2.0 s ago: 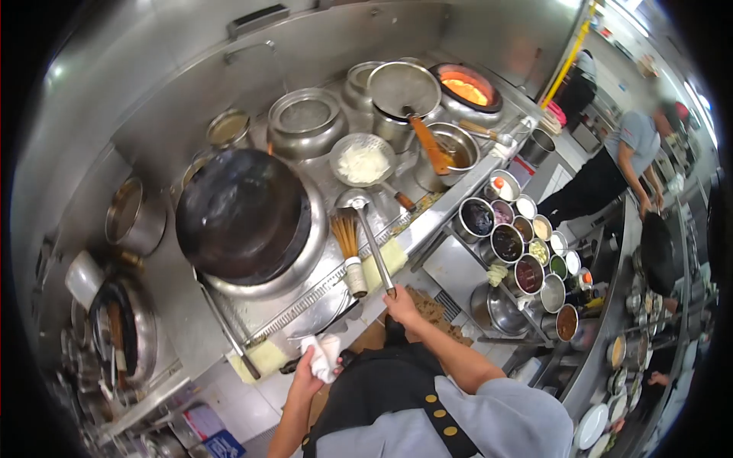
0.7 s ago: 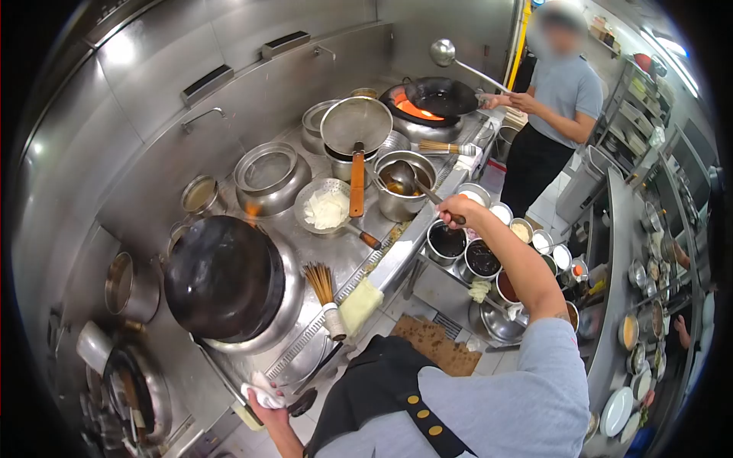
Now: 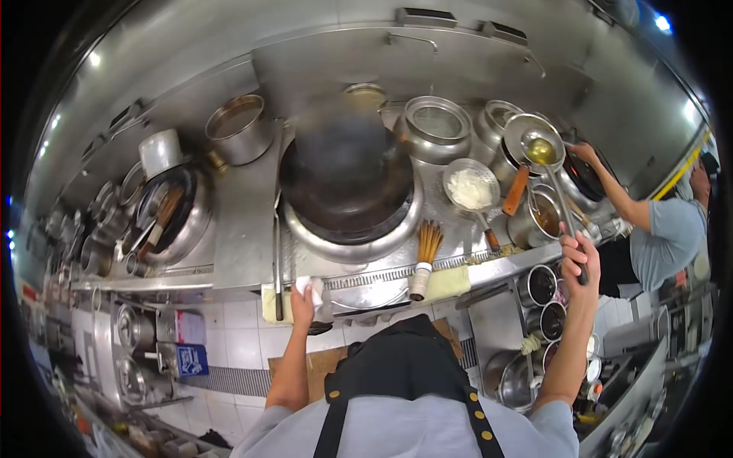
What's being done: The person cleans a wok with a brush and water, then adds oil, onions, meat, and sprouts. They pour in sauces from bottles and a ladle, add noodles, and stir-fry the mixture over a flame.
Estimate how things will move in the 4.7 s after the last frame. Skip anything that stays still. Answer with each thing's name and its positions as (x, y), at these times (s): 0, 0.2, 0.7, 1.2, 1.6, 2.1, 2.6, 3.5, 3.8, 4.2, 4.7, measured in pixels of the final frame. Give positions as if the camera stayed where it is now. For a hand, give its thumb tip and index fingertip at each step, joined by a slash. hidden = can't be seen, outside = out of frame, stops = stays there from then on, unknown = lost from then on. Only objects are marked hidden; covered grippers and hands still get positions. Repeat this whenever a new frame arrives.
long steel ladle: (558, 189) (483, 187) (381, 205) (450, 235) (458, 252) (459, 260) stops
white folded cloth: (310, 290) (301, 293) (300, 297) stops
handful of sliced red onion: (563, 293) (563, 293) (563, 293) (563, 293) (563, 293) (563, 293) (563, 293) (556, 292) (564, 292) (562, 255) (348, 190)
left hand: (309, 284)/(302, 280) (301, 289)/(291, 285) (300, 292)/(282, 286) (378, 255)/(370, 233) (374, 263)/(373, 236) (407, 321)/(407, 299) (380, 375)/(374, 362) (378, 389)/(370, 381) (372, 384)/(368, 377) (339, 376)/(336, 369) (306, 399)/(302, 393)
right hand: (580, 230)/(565, 222) (515, 222)/(495, 219) (395, 223)/(396, 227) (447, 281)/(461, 262) (474, 301)/(485, 286) (557, 324)/(566, 315) (557, 293)/(555, 288) (565, 287)/(564, 287) (575, 284)/(572, 284) (570, 247)/(565, 244) (371, 145)/(384, 133)

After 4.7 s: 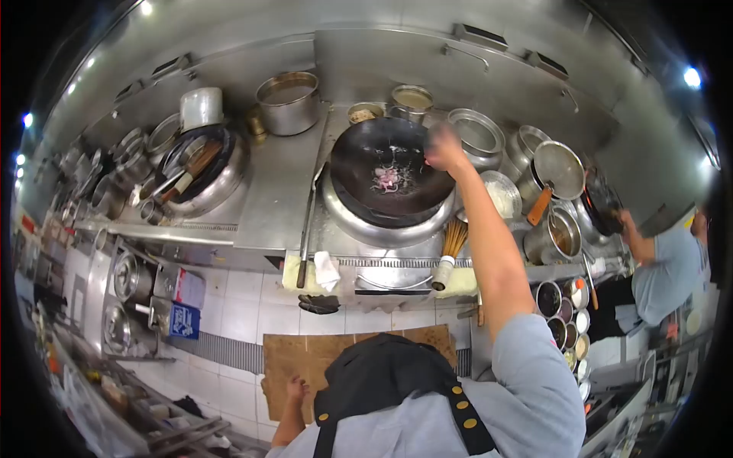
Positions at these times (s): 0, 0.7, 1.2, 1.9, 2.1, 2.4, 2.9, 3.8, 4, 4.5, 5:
white folded cloth: (326, 270) (325, 265) (459, 358) (487, 430) (489, 433) (462, 423) (405, 369) (426, 350) (394, 349) (364, 362) (385, 324)
left hand: (304, 375)/(301, 369) (329, 267)/(313, 260) (456, 357)/(461, 340) (491, 419)/(492, 412) (491, 417)/(494, 406) (471, 412)/(474, 404) (394, 355)/(403, 347) (402, 309)/(444, 310) (391, 327)/(412, 329) (360, 342)/(372, 346) (381, 304)/(392, 308)
right hand: (432, 134)/(441, 128) (441, 297)/(442, 287) (465, 383)/(474, 366) (501, 438)/(503, 430) (499, 448)/(502, 435) (470, 431)/(474, 428) (425, 383)/(437, 374) (419, 324)/(456, 287) (469, 352)/(471, 335) (474, 359)/(474, 346) (547, 200)/(536, 199)

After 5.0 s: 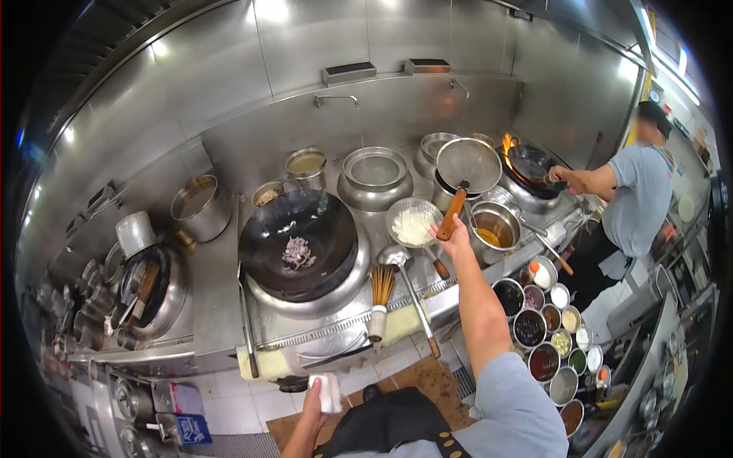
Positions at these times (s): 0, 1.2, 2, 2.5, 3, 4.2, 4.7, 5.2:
white folded cloth: (328, 392) (440, 230) (325, 342) (326, 372) (440, 230) (299, 415) outside (261, 413)
large mesh strainer with wooden handle: (467, 173) (429, 139) (244, 234) (249, 276) (431, 176) (461, 174) stops
small mesh strainer with metal handle: hidden (490, 150) (456, 120) (436, 123) (521, 143) (193, 320) (176, 317) (180, 309)
left hand: (314, 376)/(330, 375) (428, 213)/(437, 217) (329, 324)/(312, 318) (329, 358)/(310, 355) (454, 224)/(448, 225) (276, 409)/(293, 397) outside (247, 404)/(253, 392)
right hand: (452, 209)/(441, 213) (486, 213)/(478, 210) (466, 164)/(464, 157) (460, 164)/(457, 155) (536, 225)/(533, 216) (270, 355)/(271, 356) (193, 359)/(190, 366) (327, 368)/(317, 362)

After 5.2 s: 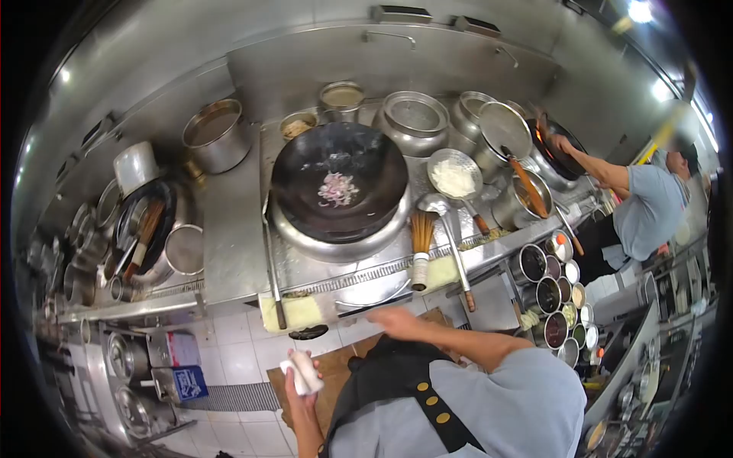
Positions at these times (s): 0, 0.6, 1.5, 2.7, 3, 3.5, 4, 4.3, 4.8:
long steel ladle: (451, 243) (449, 213) (358, 219) (373, 214) (424, 197) (455, 238) (447, 187) (458, 242) (457, 257)
white folded cloth: (302, 373) (362, 307) hidden hidden (313, 388) (404, 355) (367, 344) (274, 338) (208, 316)
left hand: (287, 365)/(291, 349) (356, 289)/(358, 281) (331, 428)/(327, 425) (320, 405)/(318, 402) (316, 377)/(320, 376) (402, 338)/(415, 337) (359, 331)/(367, 317) (262, 330)/(268, 322) (206, 305)/(204, 304)
right hand: (380, 318)/(369, 312) (463, 286)/(462, 286) (396, 273)/(392, 252) (410, 271)/(411, 243) (454, 266)/(466, 236) (475, 299)/(478, 288) (456, 265)/(461, 250) (458, 307)/(461, 295) (423, 285)/(419, 267)

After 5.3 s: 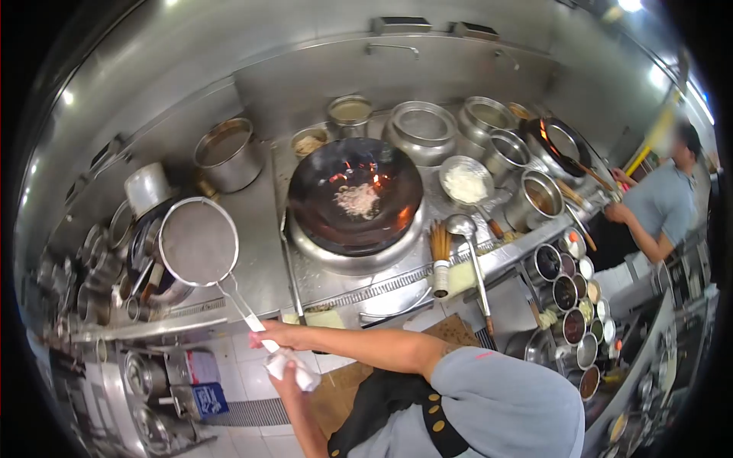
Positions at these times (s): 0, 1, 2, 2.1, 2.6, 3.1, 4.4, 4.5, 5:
white folded cloth: (292, 370) (356, 252) (451, 197) (472, 187) (504, 131) (537, 133) (474, 194) (463, 221) (395, 352)
black wok: (355, 195) (359, 192) (441, 151) (460, 145) (495, 112) (522, 95) (470, 151) (459, 168) (395, 271)
handful of sliced red onion: (357, 199) (357, 198) (436, 159) (460, 151) (503, 134) (520, 138) (456, 159) (443, 172) (384, 260)
small mesh strainer with metal handle: (200, 245) (492, 174) (505, 140) (513, 137) (518, 136) (510, 143) (504, 141) (499, 142) (498, 129)
left hand: (290, 360)/(278, 349) (352, 232)/(358, 233) (445, 177)/(451, 179) (468, 166)/(474, 168) (507, 118)/(509, 119) (540, 126)/(528, 115) (469, 182)/(470, 181) (458, 207)/(460, 207) (395, 341)/(392, 339)
right hand: (253, 333)/(250, 334) (499, 263)/(499, 261) (554, 198)/(550, 188) (561, 187)/(558, 182) (559, 166)/(558, 164) (544, 151)/(544, 147) (542, 174)/(540, 175) (545, 179)/(544, 176) (538, 315)/(543, 299)

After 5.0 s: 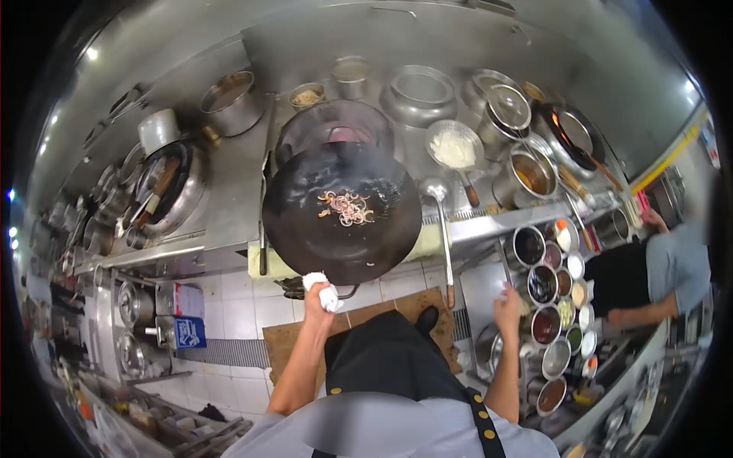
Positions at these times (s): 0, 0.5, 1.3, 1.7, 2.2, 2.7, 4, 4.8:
white folded cloth: (323, 292) (334, 346) (284, 358) (268, 362) hidden hidden (329, 378) (432, 356)
small steel ingredient bowl: outside outside outside (454, 381) (353, 206) (404, 245) outside hidden
portion of meat and sprouts: outside outside outside (458, 366) (350, 236) (347, 229) stops
left hand: (324, 281)/(323, 278) (349, 346)/(350, 344) (333, 385)/(330, 375) (275, 364)/(274, 351) unknown
right hand: (497, 297)/(506, 281) (452, 409)/(469, 397) outside (455, 398)/(469, 384) (376, 222)/(377, 197) (427, 264)/(444, 238) outside (504, 368)/(522, 352)

